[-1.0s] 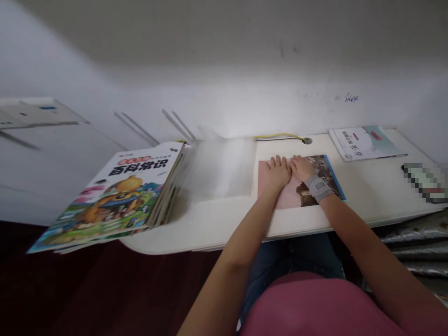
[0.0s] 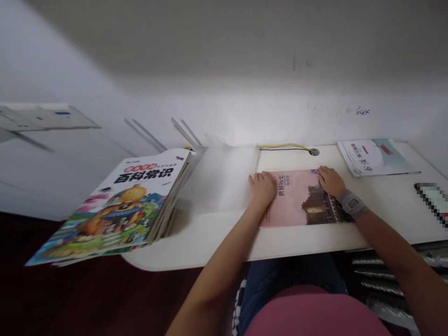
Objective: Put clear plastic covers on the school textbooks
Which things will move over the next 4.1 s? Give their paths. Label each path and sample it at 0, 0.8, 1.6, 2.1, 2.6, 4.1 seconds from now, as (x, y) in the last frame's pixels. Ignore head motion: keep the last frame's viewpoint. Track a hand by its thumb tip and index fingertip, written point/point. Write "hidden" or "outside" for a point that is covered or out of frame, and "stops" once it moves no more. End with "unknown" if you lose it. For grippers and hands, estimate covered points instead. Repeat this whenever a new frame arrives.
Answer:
left hand: (274, 179)/(266, 172) (273, 172)/(271, 162) (268, 168)/(267, 173) (271, 172)/(266, 180) (300, 180)/(296, 170) (284, 169)/(276, 171)
right hand: (320, 176)/(317, 169) (319, 175)/(320, 165) (340, 165)/(339, 163) (333, 165)/(339, 175) (332, 169)/(334, 175) (323, 180)/(326, 169)

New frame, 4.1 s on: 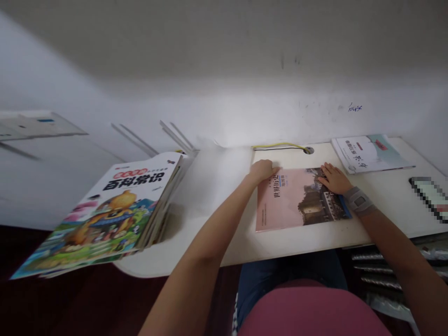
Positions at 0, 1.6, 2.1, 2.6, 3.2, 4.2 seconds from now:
pink history textbook in clear cover: (302, 198) (351, 151) (366, 150) (376, 149) (357, 156) (357, 156)
clear plastic book cover: hidden hidden hidden hidden (217, 179) (233, 168)
left hand: (278, 168)/(271, 171) (303, 171)/(304, 162) unknown

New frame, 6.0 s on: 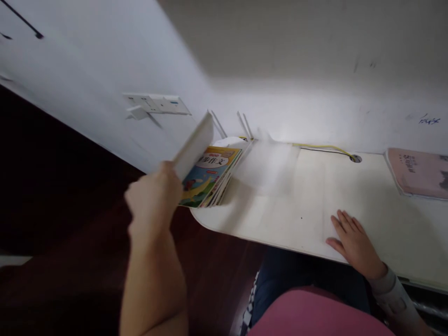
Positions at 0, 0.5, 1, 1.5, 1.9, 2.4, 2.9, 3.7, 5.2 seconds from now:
encyclopedia workbook with cartoon cover: (193, 149) (268, 183) (325, 209) (298, 202) (294, 197) (294, 195) (293, 195) (302, 194) (309, 198)
clear plastic book cover: (326, 203) (326, 203) (326, 203) (326, 203) (326, 203) (326, 203) (326, 203) (326, 203) (314, 199)
right hand: (329, 239)/(331, 219) (346, 229)/(347, 213) (362, 229)/(359, 216) (363, 230)/(360, 216) (361, 230)/(359, 216) (313, 237)/(309, 220) (313, 237)/(309, 220) (358, 242)/(357, 222) (372, 240)/(370, 222)

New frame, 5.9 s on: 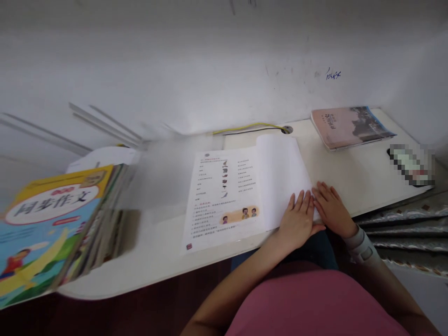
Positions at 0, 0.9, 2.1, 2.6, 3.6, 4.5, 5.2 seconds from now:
encyclopedia workbook with cartoon cover: (250, 191) (252, 190) (251, 190) (254, 191) (256, 188) (261, 191) (262, 191)
left hand: (325, 227)/(313, 199) (288, 228)/(287, 198) (291, 216)/(283, 189) (292, 214)/(287, 190) (217, 205)/(202, 191) (210, 204)/(195, 193) (212, 204)/(198, 194)
right hand: (316, 203)/(311, 190) (322, 192)/(323, 179) (320, 193)/(322, 178) (320, 194)/(320, 179) (302, 203)/(297, 189) unknown

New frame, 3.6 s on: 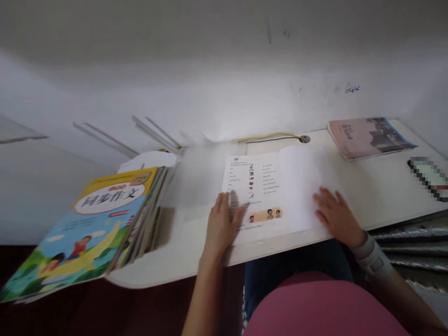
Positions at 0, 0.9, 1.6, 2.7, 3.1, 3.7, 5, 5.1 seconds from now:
encyclopedia workbook with cartoon cover: (277, 193) (279, 196) (281, 196) (281, 194) (284, 195) (286, 194) (289, 193) (290, 192)
left hand: (241, 208)/(227, 194) (235, 206)/(221, 195) (237, 207)/(224, 196) (242, 206)/(232, 193) (243, 206)/(232, 194) (242, 206)/(232, 194) (233, 207)/(230, 197) (236, 210)/(232, 202)

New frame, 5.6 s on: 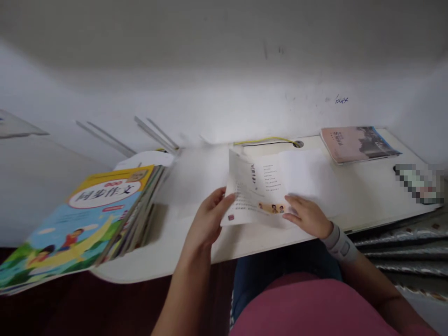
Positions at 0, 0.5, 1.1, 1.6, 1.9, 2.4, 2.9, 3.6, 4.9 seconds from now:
encyclopedia workbook with cartoon cover: (274, 189) (316, 177) (313, 185) (304, 185) (300, 186) (294, 188) stops
clear plastic book cover: (270, 201) (270, 201) (270, 201) (241, 198) (228, 204) (224, 201) (224, 200) (223, 201) (220, 202)
left hand: (239, 195)/(241, 192) (299, 190)/(297, 176) (294, 216)/(286, 198) (269, 210)/(267, 196) (245, 216)/(236, 199) (258, 219)/(248, 201) (264, 224)/(265, 212) (267, 228)/(272, 216) (258, 225)/(262, 213)
right hand: (286, 214)/(284, 197) (346, 166)/(324, 164) (346, 186)/(339, 180) (279, 208)/(273, 186) (267, 215)/(261, 199) (262, 214)/(252, 208) (268, 181)/(264, 165) (265, 171)/(265, 157) (269, 172)/(269, 159)

